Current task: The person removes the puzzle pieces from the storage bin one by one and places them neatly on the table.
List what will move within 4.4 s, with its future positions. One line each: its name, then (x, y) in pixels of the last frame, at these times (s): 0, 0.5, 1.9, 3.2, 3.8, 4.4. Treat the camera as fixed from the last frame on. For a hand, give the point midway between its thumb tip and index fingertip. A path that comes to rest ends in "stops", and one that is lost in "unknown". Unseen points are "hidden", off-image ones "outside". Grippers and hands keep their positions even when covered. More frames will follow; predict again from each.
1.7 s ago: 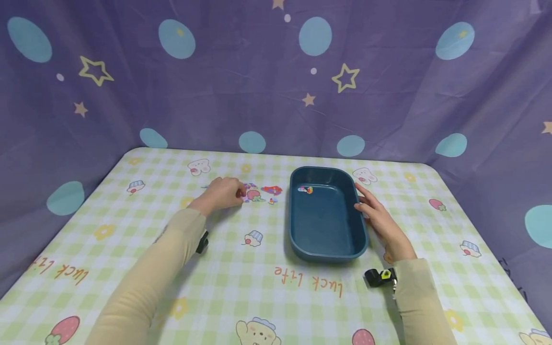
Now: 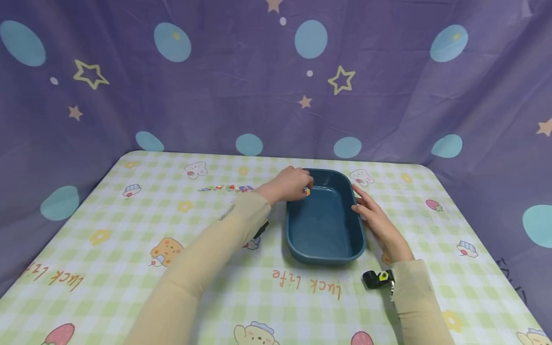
orange puzzle piece: (307, 192) (307, 193) (312, 197) (276, 182) (244, 187) (226, 193)
left hand: (302, 192) (303, 192) (306, 199) (272, 184) (240, 189) (222, 198)

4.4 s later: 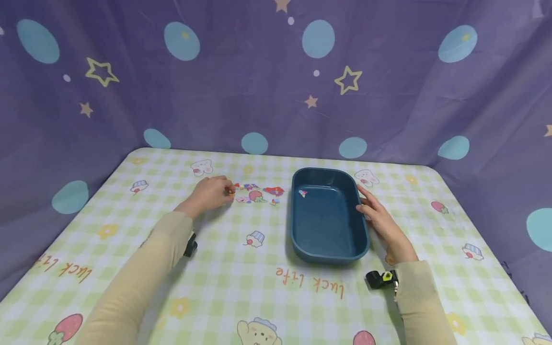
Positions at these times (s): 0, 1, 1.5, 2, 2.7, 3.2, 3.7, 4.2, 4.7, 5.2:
pink and white puzzle piece: (303, 194) (303, 194) (303, 194) (303, 194) hidden hidden (309, 200) (314, 194) (301, 182) (269, 181)
left hand: (227, 196) (238, 189) (265, 182) (296, 183) (298, 191) (298, 194) (301, 200) (306, 193) (295, 181) (272, 182)

